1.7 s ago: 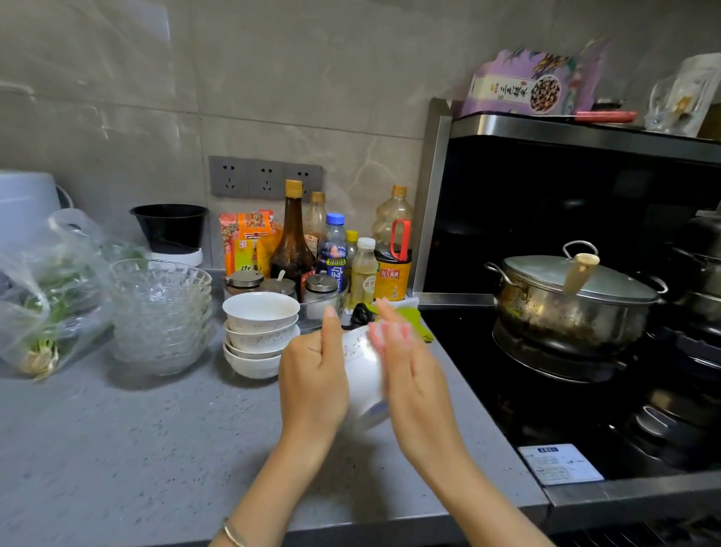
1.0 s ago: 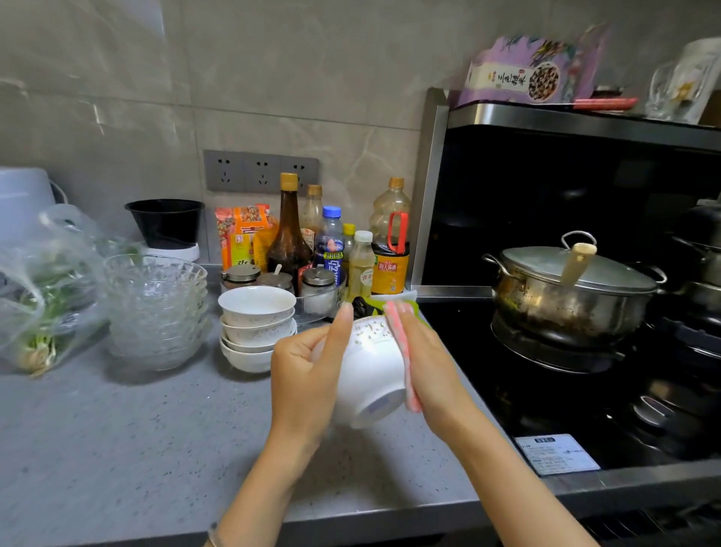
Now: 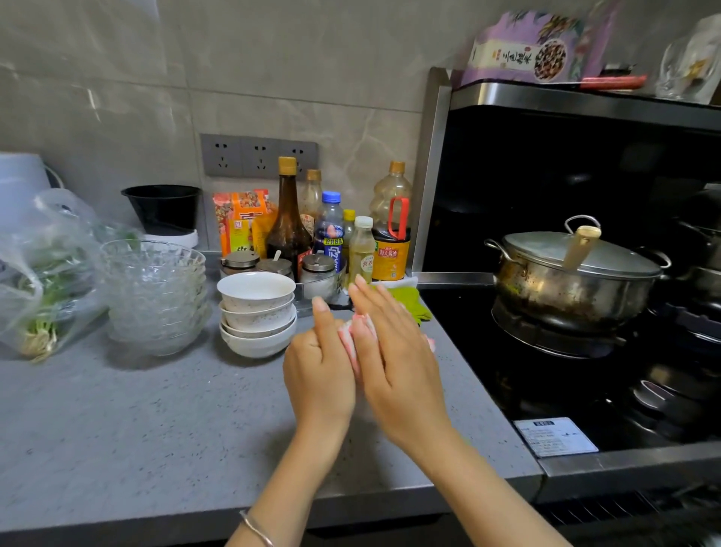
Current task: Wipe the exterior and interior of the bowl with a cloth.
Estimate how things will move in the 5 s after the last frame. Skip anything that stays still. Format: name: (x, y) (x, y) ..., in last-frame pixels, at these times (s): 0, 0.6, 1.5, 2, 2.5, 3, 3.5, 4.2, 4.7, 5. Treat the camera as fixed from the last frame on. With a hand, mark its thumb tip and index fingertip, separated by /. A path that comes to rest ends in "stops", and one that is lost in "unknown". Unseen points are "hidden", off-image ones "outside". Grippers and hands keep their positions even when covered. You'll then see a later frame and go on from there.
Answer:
white ceramic bowl with floral rim: (368, 371) (364, 359) (358, 365) (354, 369) (350, 372) (359, 376) (367, 365) (366, 372) (365, 388) (361, 372)
pink and white striped cloth: (354, 342) (394, 342) (371, 343) (422, 335) (392, 350) (383, 339) (393, 337) (413, 353) (396, 354) (361, 358)
left hand: (324, 294)/(356, 363) (342, 285)/(340, 351) (326, 283)/(335, 351) (318, 290)/(355, 348) (326, 313)/(352, 329) (338, 291)/(325, 362) (328, 293)/(341, 357) (317, 295)/(352, 336) (350, 294)/(347, 351) (335, 290)/(358, 359)
right hand: (358, 321)/(347, 281) (387, 290)/(360, 291) (373, 307)/(358, 273) (347, 324)/(326, 291) (370, 292)/(373, 360) (379, 291)/(375, 348) (384, 300)/(359, 283) (401, 290)/(407, 363) (391, 302)/(391, 363) (368, 322)/(358, 286)

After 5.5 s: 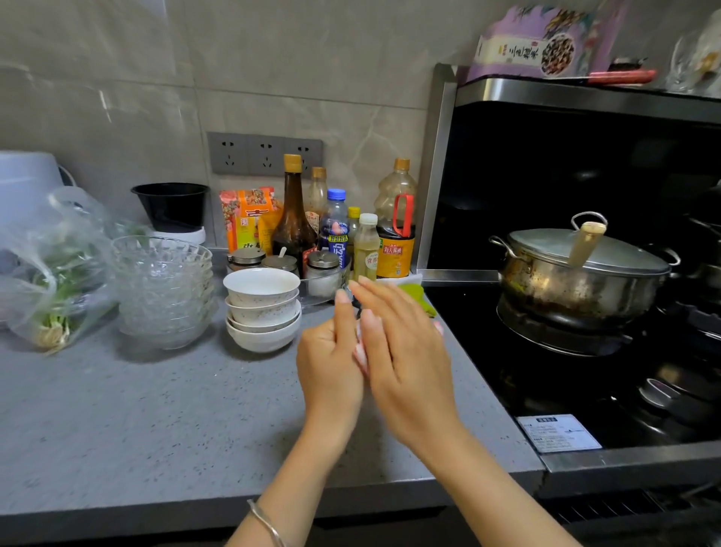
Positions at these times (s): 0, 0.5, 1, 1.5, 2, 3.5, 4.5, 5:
white ceramic bowl with floral rim: (370, 362) (378, 359) (379, 353) (374, 356) (377, 346) (373, 362) (370, 353) (369, 345)
pink and white striped cloth: (362, 352) (429, 359) (410, 363) (394, 378) (369, 404) (401, 381) (395, 369) (389, 366)
left hand: (340, 285)/(369, 345) (329, 291)/(367, 324) (369, 318)/(385, 330) (356, 327)/(373, 325) (342, 328)/(352, 313) (344, 329)/(359, 320) (349, 327)/(355, 312) (349, 324)/(354, 308)
right hand: (369, 311)/(347, 282) (427, 287)/(422, 354) (418, 307)/(416, 373) (362, 350)/(360, 348) (356, 401)/(343, 370) (393, 404)/(374, 382) (385, 419)/(366, 385) (366, 403)/(352, 387)

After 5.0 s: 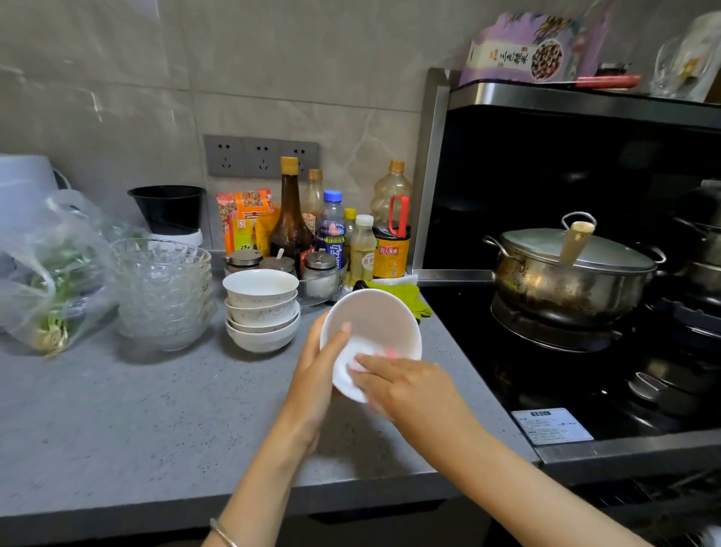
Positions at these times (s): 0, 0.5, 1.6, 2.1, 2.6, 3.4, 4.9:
white ceramic bowl with floral rim: (370, 343) (373, 339) (369, 400) (365, 362) (363, 356) (362, 328) (348, 326)
pink and white striped cloth: (389, 363) (386, 359) (400, 355) (365, 393) (370, 389) (435, 327) (376, 342)
left hand: (349, 323)/(354, 307) (354, 323)/(354, 301) (369, 348)/(388, 349) (343, 330)/(360, 326) (341, 328)/(353, 320) (320, 300)/(364, 308) (305, 295)/(351, 303)
right hand: (366, 399)/(353, 384) (360, 396)/(351, 377) (420, 412)/(373, 369) (344, 410)/(357, 364) (359, 441)/(359, 379) (377, 308)/(384, 326) (382, 353)/(364, 298)

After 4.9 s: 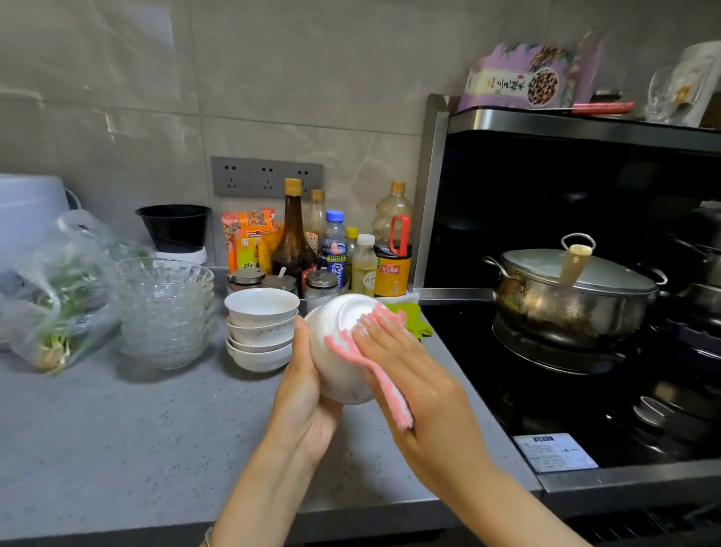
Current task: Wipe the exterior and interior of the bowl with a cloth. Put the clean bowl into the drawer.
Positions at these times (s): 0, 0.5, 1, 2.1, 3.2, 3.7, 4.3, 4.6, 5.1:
white ceramic bowl with floral rim: (347, 347) (344, 358) (368, 391) outside outside outside outside stops
pink and white striped cloth: (375, 363) (418, 373) (431, 422) (431, 422) (431, 422) (431, 422) (431, 422) (431, 422) (426, 419)
left hand: (304, 316)/(350, 324) (302, 324)/(334, 320) (334, 352)/(365, 352) outside outside outside outside (626, 510)/(624, 479) (390, 429)/(383, 413)
right hand: (380, 375)/(363, 320) (417, 370)/(406, 325) (445, 408)/(435, 372) outside outside outside outside (678, 507)/(656, 474) (436, 452)/(428, 424)

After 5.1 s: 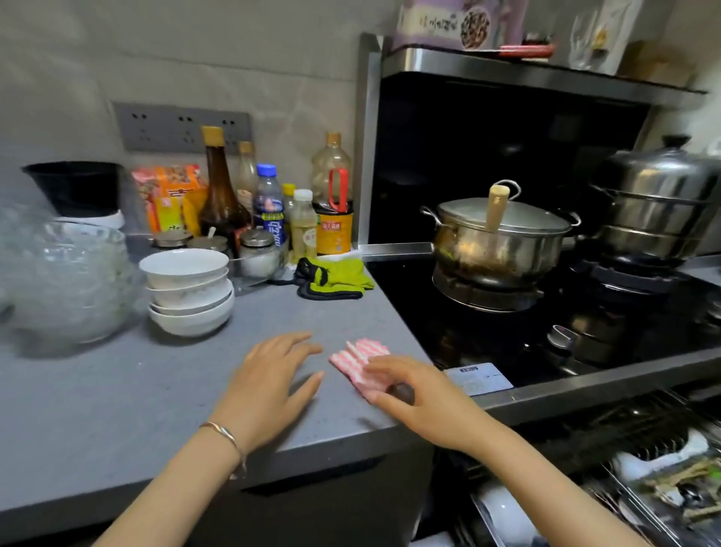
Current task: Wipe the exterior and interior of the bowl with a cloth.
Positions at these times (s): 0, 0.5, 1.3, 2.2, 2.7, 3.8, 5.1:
pink and white striped cloth: (364, 364) (348, 356) (260, 337) (266, 324) (345, 299) (335, 294) (347, 305)
white ceramic bowl with floral rim: (185, 270) (185, 270) (185, 270) (212, 277) (271, 267) (314, 324) (328, 338)
left hand: (321, 375)/(318, 362) (310, 364)/(311, 330) (243, 293)/(243, 289) (185, 266)/(188, 272) (223, 236)/(241, 248) (251, 259)/(296, 291) (288, 263)/(287, 315)
right hand: (365, 390)/(359, 366) (348, 349)/(347, 359) (212, 336)/(211, 325) (224, 318)/(227, 312) (324, 266)/(311, 271) (326, 267)/(302, 246) (307, 249)/(334, 309)

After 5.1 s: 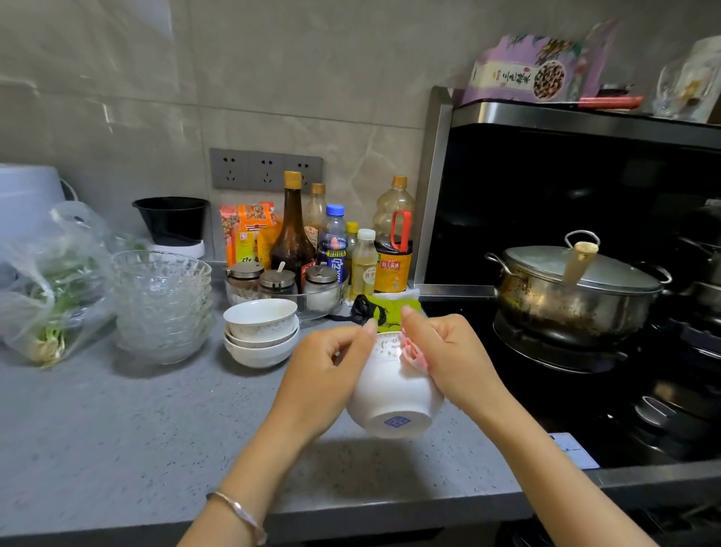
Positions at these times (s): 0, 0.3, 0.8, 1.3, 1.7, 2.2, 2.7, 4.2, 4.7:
pink and white striped cloth: (415, 354) (413, 351) (399, 357) (430, 366) (426, 358) (362, 381) (366, 372) (399, 365) (409, 362)
white ceramic bowl with floral rim: (392, 386) (384, 390) (376, 377) (382, 378) (393, 392) hidden hidden (376, 380) (383, 384)
left hand: (380, 320)/(366, 367) (353, 304)/(359, 374) (323, 305)/(368, 346) (381, 310)/(363, 354) (381, 309)/(356, 376) (350, 315)/(367, 372) (343, 309)/(371, 383) (336, 310)/(364, 371) (375, 313)/(367, 368)
right hand: (392, 303)/(418, 368) (409, 311)/(378, 351) (399, 324)/(380, 293) (410, 317)/(387, 326) (411, 308)/(418, 374) (370, 361)/(352, 314) (375, 350)/(358, 305) (405, 333)/(381, 299) (400, 320)/(374, 330)

